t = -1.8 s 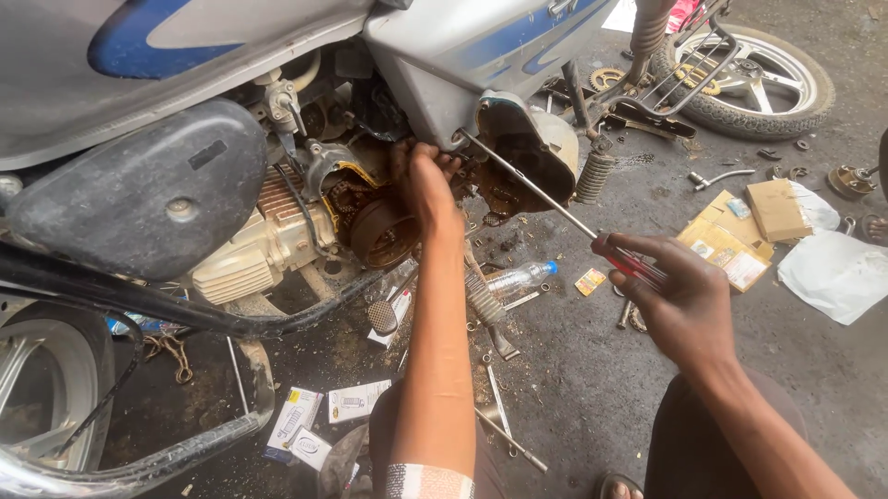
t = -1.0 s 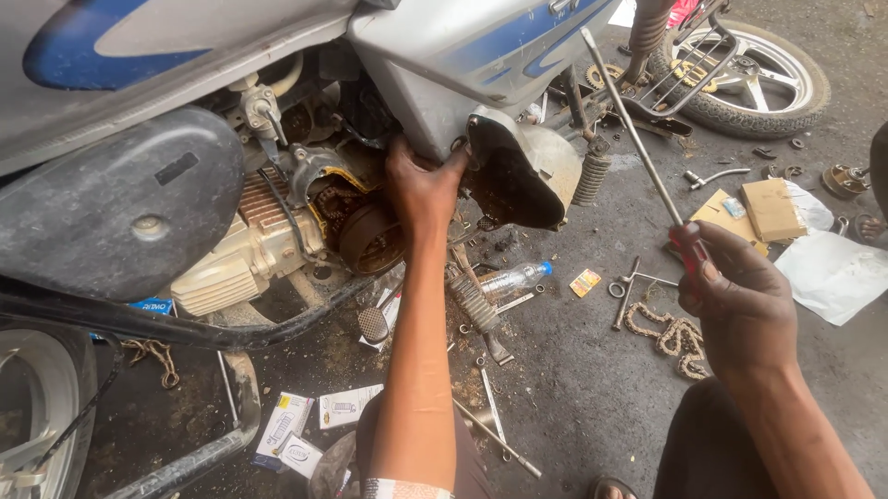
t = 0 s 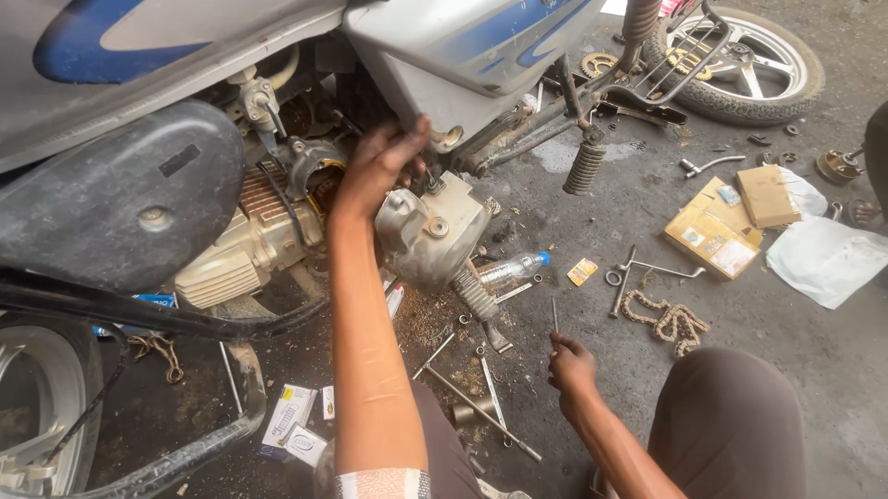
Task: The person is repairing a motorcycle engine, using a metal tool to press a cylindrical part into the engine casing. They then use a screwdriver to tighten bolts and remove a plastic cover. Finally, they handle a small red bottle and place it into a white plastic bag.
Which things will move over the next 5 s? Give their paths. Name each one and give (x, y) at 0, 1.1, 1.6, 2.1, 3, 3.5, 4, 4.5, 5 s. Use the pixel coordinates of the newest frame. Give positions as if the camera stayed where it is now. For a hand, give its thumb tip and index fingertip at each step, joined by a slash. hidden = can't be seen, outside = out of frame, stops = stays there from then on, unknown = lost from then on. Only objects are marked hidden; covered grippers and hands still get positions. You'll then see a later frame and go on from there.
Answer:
red-handled screwdriver: (556, 327) (540, 358) stops
silver and blue plastic side panel: (465, 55) outside (581, 3) (684, 209) (612, 288) (640, 317) (717, 333) stops
wiring connector in rubber boot: hidden hidden hidden (405, 77) (423, 93) (401, 86) (401, 86) (368, 75) (386, 73)
left hand: (424, 118)/(427, 136) (463, 24)/(421, 51) (484, 17)/(383, 34) (649, 234)/(620, 255) (411, 54)/(380, 69) (359, 76)/(362, 93) (407, 151)/(382, 146) (368, 160)/(357, 128) (413, 144)/(404, 144)
right hand: (560, 348)/(554, 336) (476, 207)/(487, 205) (608, 176)/(607, 160) (707, 146)/(689, 171) (613, 296)/(610, 264) (634, 301)/(667, 297) (504, 158)/(498, 166) (372, 101)/(389, 122) (379, 73)/(397, 103)

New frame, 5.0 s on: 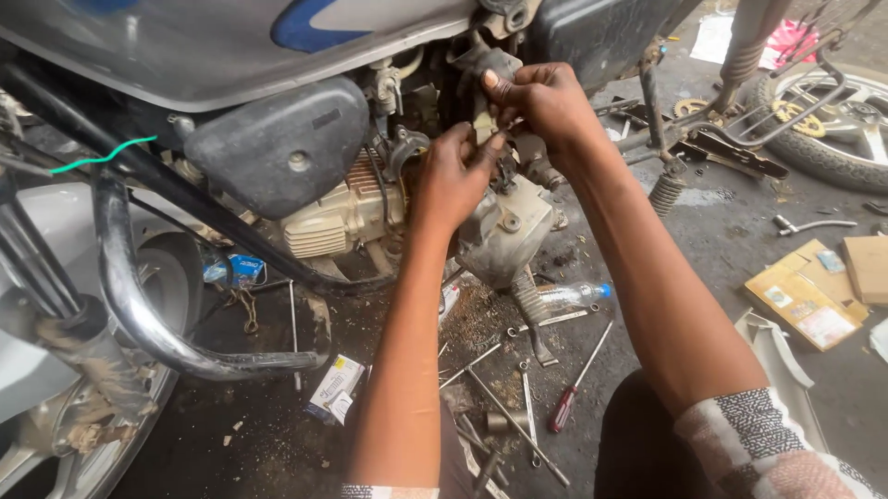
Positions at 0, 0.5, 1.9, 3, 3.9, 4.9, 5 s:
wiring connector in rubber boot: (488, 80) (485, 76) (516, 72) stops
left hand: (504, 138)/(494, 140) (498, 135)/(472, 149) (458, 120)/(442, 110) (485, 141)/(484, 134) (504, 147)/(502, 159) (495, 156)/(498, 148) (496, 157)/(504, 149)
right hand: (488, 76)/(497, 102) (494, 97)/(488, 105) (554, 96)/(542, 95) (494, 141)/(508, 146) (541, 109)/(544, 105) (527, 136)/(523, 136) (521, 142)/(515, 139)

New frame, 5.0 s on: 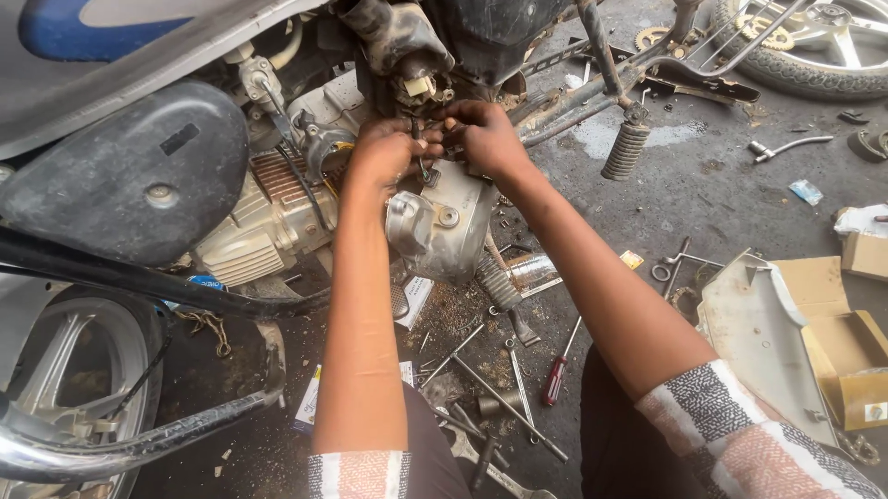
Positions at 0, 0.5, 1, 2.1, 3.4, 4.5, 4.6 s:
red-handled screwdriver: (562, 359) (562, 359) (571, 342) (560, 188) hidden hidden hidden
metal engine stator cover with cable: (440, 222) (423, 226) (408, 219) (450, 231) (460, 230) (473, 231) (478, 234)
left hand: (425, 144)/(433, 132) (423, 149)/(411, 144) (378, 122)/(366, 118) (423, 153)/(431, 138) (439, 163)/(436, 139) (446, 156)/(448, 142) (451, 152)/(455, 143)
right hand: (450, 122)/(443, 118) (651, 213)/(642, 223) (542, 377)/(564, 388) (622, 232)/(623, 193) unknown

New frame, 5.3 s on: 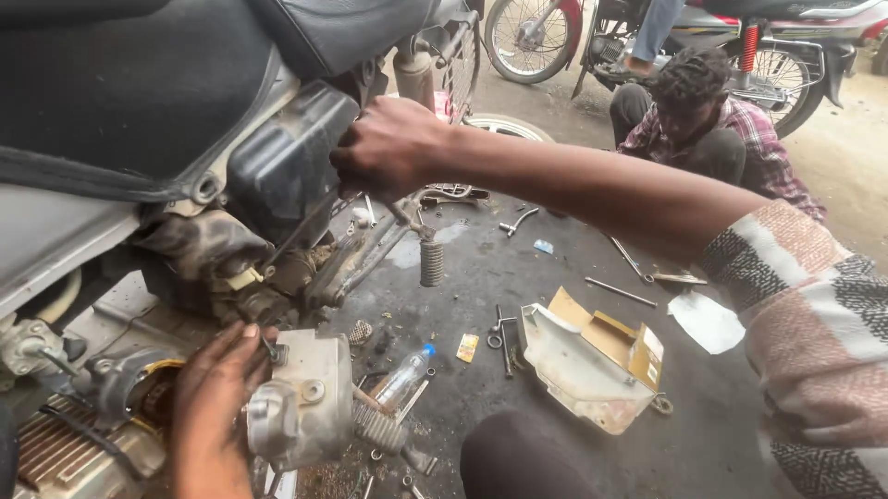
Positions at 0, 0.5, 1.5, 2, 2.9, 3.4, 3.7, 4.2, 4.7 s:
red-handled screwdriver: (298, 231) (330, 206) (332, 198) (332, 195) (368, 282) (336, 285) (325, 315) (328, 312) (335, 321)
metal engine stator cover with cable: (302, 399) (336, 387) (336, 387) (331, 387) (340, 359) (360, 360) stops
left hand: (256, 335)/(252, 325) (267, 325)/(273, 318) (288, 344)/(272, 324) (289, 347)/(262, 326) (302, 295)/(292, 321) (337, 290)/(306, 312) (500, 329)/(475, 328) (476, 388)/(449, 396) (481, 386)/(455, 395)
right hand: (334, 187)/(363, 169) (385, 178)/(375, 137) unknown

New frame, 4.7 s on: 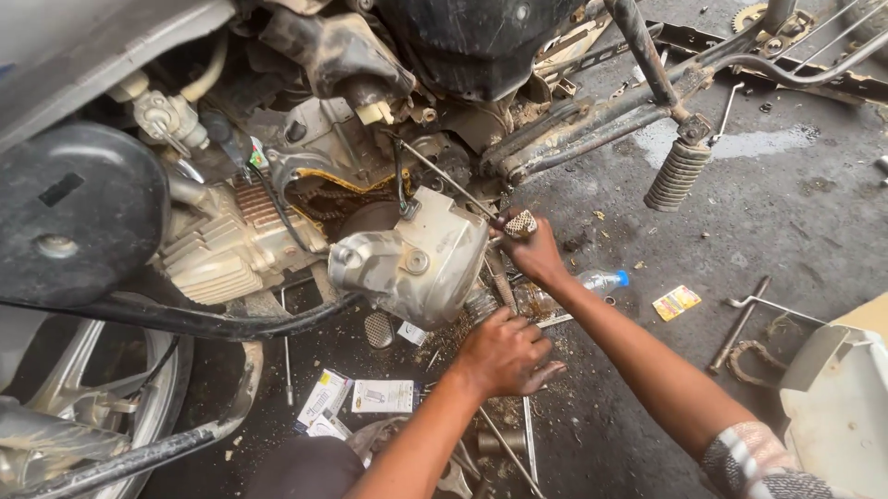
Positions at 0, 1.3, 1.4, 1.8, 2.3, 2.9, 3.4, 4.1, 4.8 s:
red-handled screwdriver: (468, 195) (466, 184) (466, 186) (465, 192) (471, 186) (505, 190) (521, 273) (432, 266) (345, 259)
left hand: (564, 367)/(533, 351) (559, 363)/(535, 354) (558, 365)/(534, 356) (558, 364)/(536, 354) (561, 376)/(537, 368) (562, 382)/(540, 373) (538, 428)/(516, 402) (414, 376)/(349, 274) outside/(349, 357)
right hand: (496, 231)/(501, 228) (488, 207)/(503, 208) (488, 206)/(503, 210) (526, 192)/(521, 198) (518, 203)/(520, 205) (527, 229)/(528, 222) (536, 317)/(536, 342) (399, 484)/outside (285, 342)/(265, 359)

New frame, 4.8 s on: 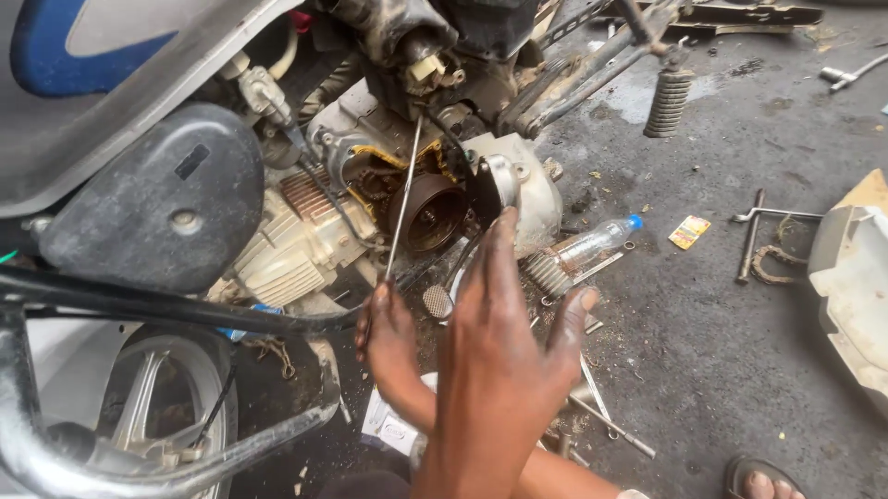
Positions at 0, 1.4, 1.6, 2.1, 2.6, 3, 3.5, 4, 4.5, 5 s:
red-handled screwdriver: (398, 233) (392, 228) (398, 225) (399, 234) (477, 370) (612, 376) (603, 368) stops
metal engine stator cover with cable: (513, 191) (513, 191) (513, 191) (521, 202) (546, 221) (594, 242) (571, 239) (553, 253) (551, 258) (564, 248)
wiring connector in rubber boot: (412, 35) (412, 35) (412, 35) (412, 35) (412, 35) (412, 35) (412, 35) (397, 20) (391, 15) (402, 18)
left hand: (589, 297)/(499, 209) (285, 267)/(265, 257) (349, 254)/(338, 247) (444, 122)/(440, 140) (517, 131)/(524, 131) (569, 92)/(567, 93) (511, 134)/(530, 107) (430, 48)/(421, 85) (420, 7)/(431, 94) (433, 14)/(431, 80)
right hand: (377, 296)/(360, 318) (381, 272)/(362, 289) (374, 279)/(354, 283) (407, 381)/(409, 363) (478, 406)/(469, 394) (614, 382)/(619, 376) (537, 43)/(507, 43) (472, 61)/(461, 63) (464, 57)/(459, 84) (476, 85)/(499, 108)

